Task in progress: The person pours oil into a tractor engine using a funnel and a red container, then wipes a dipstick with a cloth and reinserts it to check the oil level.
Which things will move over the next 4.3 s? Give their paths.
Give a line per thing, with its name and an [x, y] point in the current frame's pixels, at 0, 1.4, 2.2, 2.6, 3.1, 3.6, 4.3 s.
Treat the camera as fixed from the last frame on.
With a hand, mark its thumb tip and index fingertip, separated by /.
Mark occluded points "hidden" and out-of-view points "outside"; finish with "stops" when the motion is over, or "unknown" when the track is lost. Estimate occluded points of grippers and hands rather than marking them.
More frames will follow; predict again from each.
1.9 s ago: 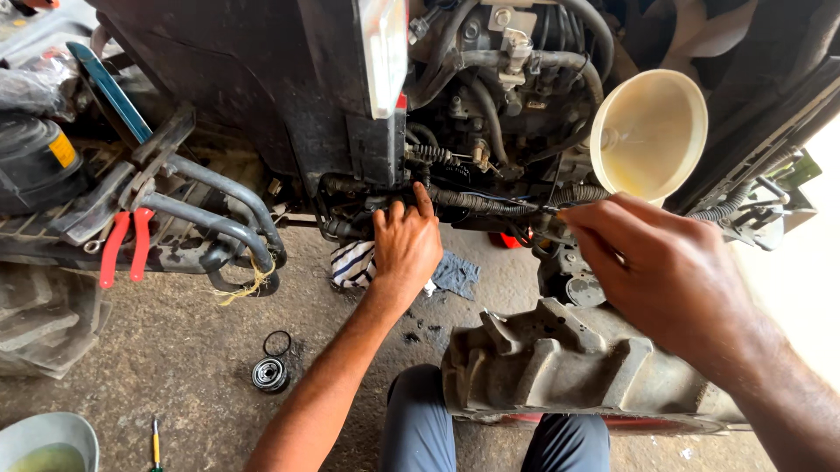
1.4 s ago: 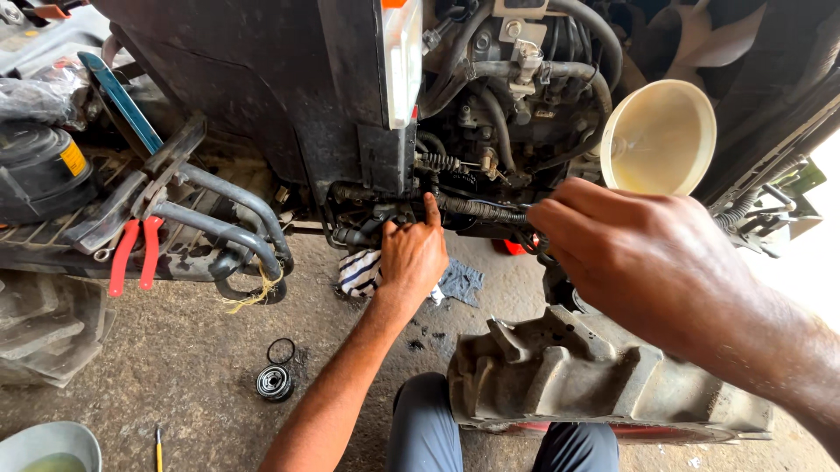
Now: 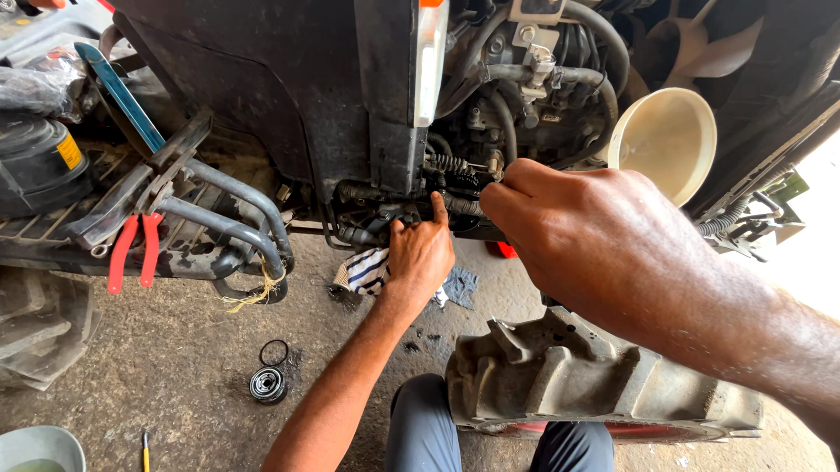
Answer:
metal dipstick with yellow loop handle: [472, 199] hidden hidden [442, 190] [445, 196] [439, 190] [465, 201]
white cloth with dark stripes: [367, 273] [370, 272] [369, 270] [375, 273] [440, 300] [502, 337] [497, 345]
left hand: [437, 239]/[432, 195] [448, 232]/[441, 244] [451, 233]/[443, 232] [447, 224]/[444, 226] [438, 222]/[441, 210] [444, 194]/[443, 182] [446, 194]/[452, 186]
right hand: [534, 234]/[508, 211] [449, 209]/[455, 210] [430, 208]/[428, 203] [446, 198]/[444, 182] [443, 273]/[432, 265] [499, 304]/[499, 297] [496, 318]/[502, 316]

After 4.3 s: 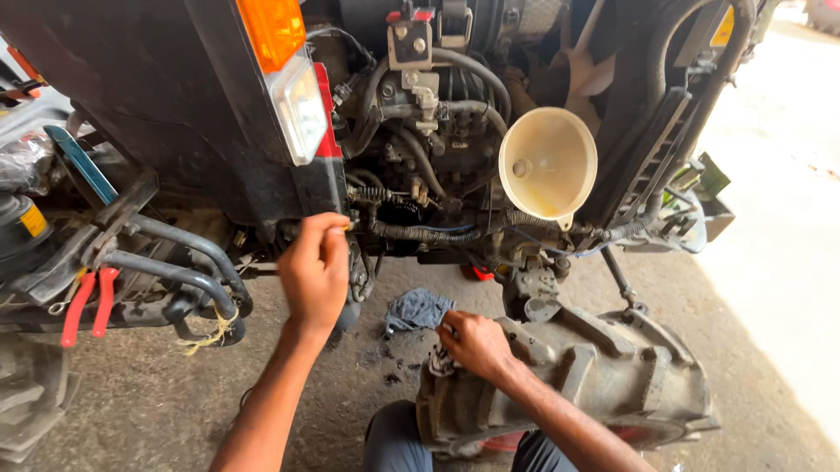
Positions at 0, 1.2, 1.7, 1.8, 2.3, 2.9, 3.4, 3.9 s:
metal dipstick with yellow loop handle: [352, 226] [483, 367] [491, 388] [492, 383] [481, 384] [416, 377] [146, 430] [134, 322]
white cloth with dark stripes: [444, 357] [478, 417] outside outside outside [412, 457] [379, 448] [402, 443]
left hand: [334, 222]/[338, 214] [395, 452]/[398, 434] [496, 353]/[492, 353] [506, 357]/[494, 358] [492, 349]/[493, 364] [388, 461]/[392, 463] outside/[194, 451] [136, 329]/[141, 319]
right hand: [439, 330]/[447, 328] [486, 364]/[478, 379] [475, 414]/[481, 441] [474, 418]/[469, 435] [464, 419]/[477, 445] [401, 403]/[406, 422] [378, 403]/[379, 411] [401, 399]/[403, 408]

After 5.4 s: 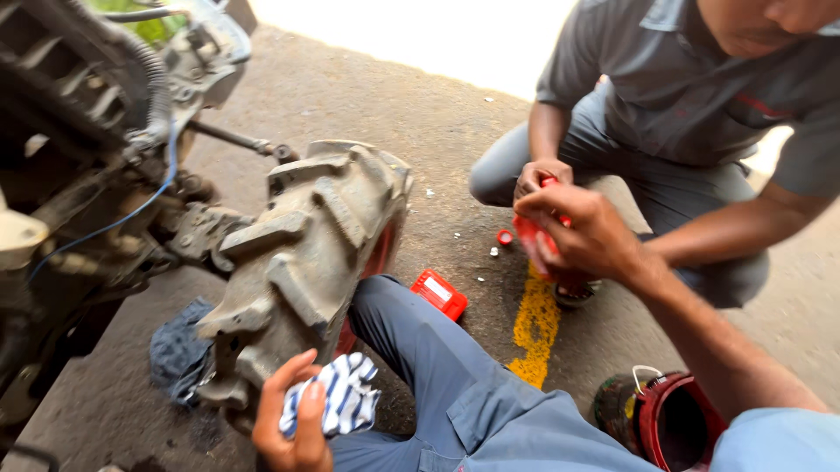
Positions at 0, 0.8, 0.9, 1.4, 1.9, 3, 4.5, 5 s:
white cloth with dark stripes: [335, 396] [196, 409] [235, 392] [296, 382] [282, 378] hidden [307, 365] [297, 388]
red plastic oil container: [541, 233] [542, 263] stops
left hand: [314, 388]/[308, 355] [233, 402]/[210, 369] [277, 397]/[251, 364] [303, 415]/[267, 350] [298, 428]/[276, 362] [324, 346]/[288, 325] [315, 338]/[313, 326] [311, 344]/[307, 325]
right hand: [535, 216]/[522, 209] [290, 463]/[239, 419] [278, 425]/[232, 377] [303, 360]/[298, 347] [297, 380]/[289, 361] [305, 412]/[280, 413] [334, 327]/[335, 348] [309, 350]/[278, 301]

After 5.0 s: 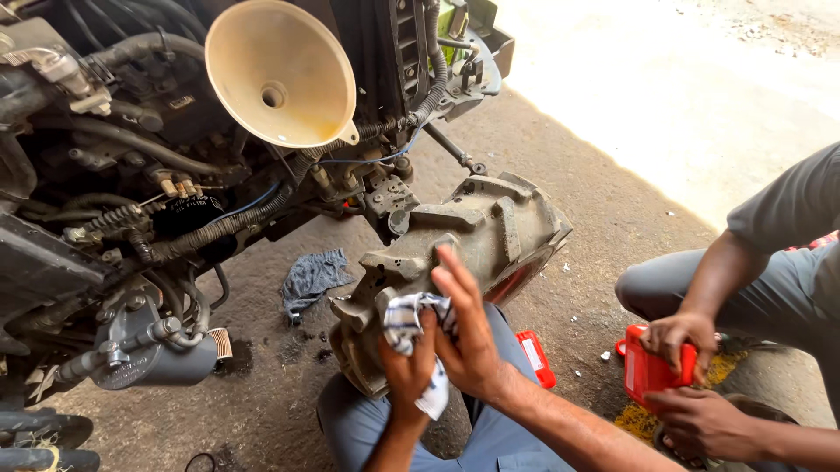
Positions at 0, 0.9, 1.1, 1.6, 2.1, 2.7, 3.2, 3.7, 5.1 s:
white cloth with dark stripes: [417, 338] [418, 330] [398, 262] [438, 272] stops
left hand: [425, 317]/[426, 302] [426, 316]/[423, 297] [424, 288]/[394, 261] [471, 325]/[475, 315] [442, 312]/[449, 336] [425, 268]/[434, 259] [387, 243]/[392, 234] stops
right hand: [429, 319]/[440, 267] [424, 349]/[443, 282] [444, 351]/[442, 306] [520, 357]/[506, 349] [456, 380]/[439, 344] [491, 351]/[465, 340] [400, 236]/[393, 240] [399, 243]/[394, 244] [409, 242]/[399, 239]

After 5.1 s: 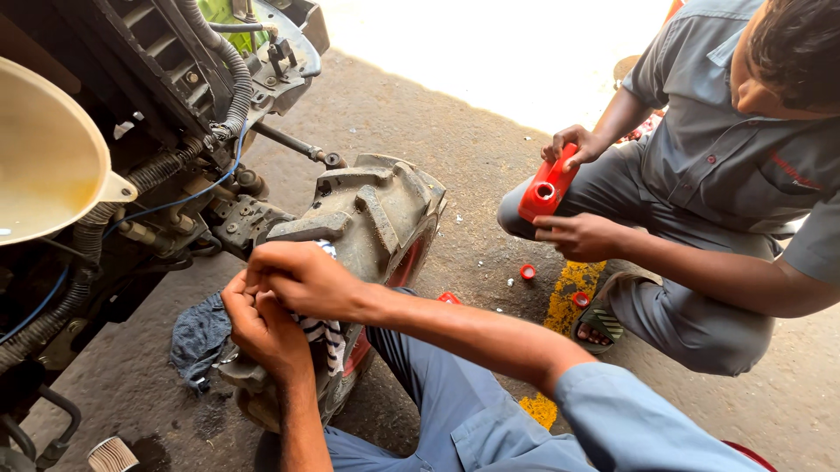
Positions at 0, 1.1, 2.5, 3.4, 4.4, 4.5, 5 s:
red plastic oil container: [549, 185] [549, 185] [549, 185] [512, 195] [351, 243] [307, 260] [172, 259]
left hand: [258, 289]/[258, 272] [289, 284]/[281, 267] [290, 285]/[284, 269] [453, 288]/[435, 260] [330, 329]/[281, 257] [296, 333]/[257, 269] [166, 328]/[159, 256]
right hand: [270, 277]/[257, 280] [345, 328]/[320, 311] [338, 330]/[317, 313] [583, 212]/[576, 208] [448, 219]/[432, 211] [383, 203]/[360, 170] [240, 261]/[228, 137]

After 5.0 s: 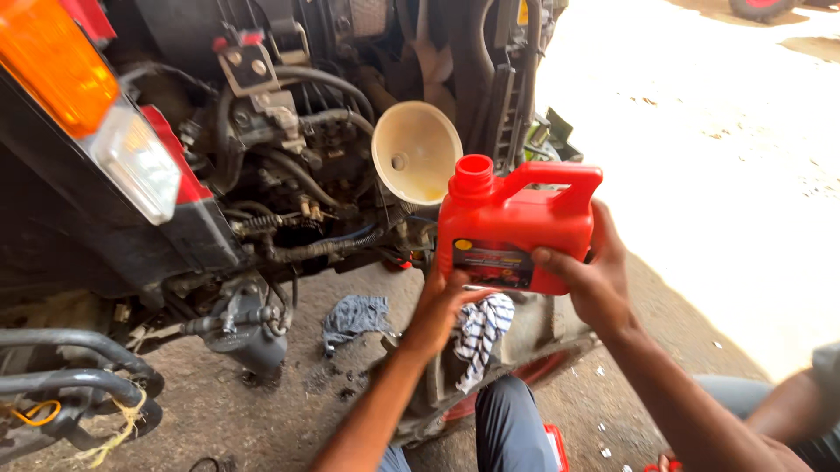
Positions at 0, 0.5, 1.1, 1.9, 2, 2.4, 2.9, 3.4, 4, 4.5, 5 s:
red plastic oil container: [514, 233] [520, 132] [490, 102] [465, 101] [463, 103] [462, 103] [459, 99] [452, 92] [452, 88] stops
cream plastic funnel: [417, 153] [410, 135] [398, 114] stops
left hand: [456, 265]/[460, 229] [390, 178]/[382, 159] [386, 160]/[376, 134] stops
right hand: [535, 256]/[562, 195] [530, 147]/[565, 80] [496, 110]/[524, 38] [459, 119]/[479, 38] [454, 120]/[475, 37] [452, 121]/[472, 36] [453, 115]/[465, 26] [452, 109]/[458, 22] [452, 105]/[458, 13] [452, 105]/[454, 16] [452, 101]/[446, 4]

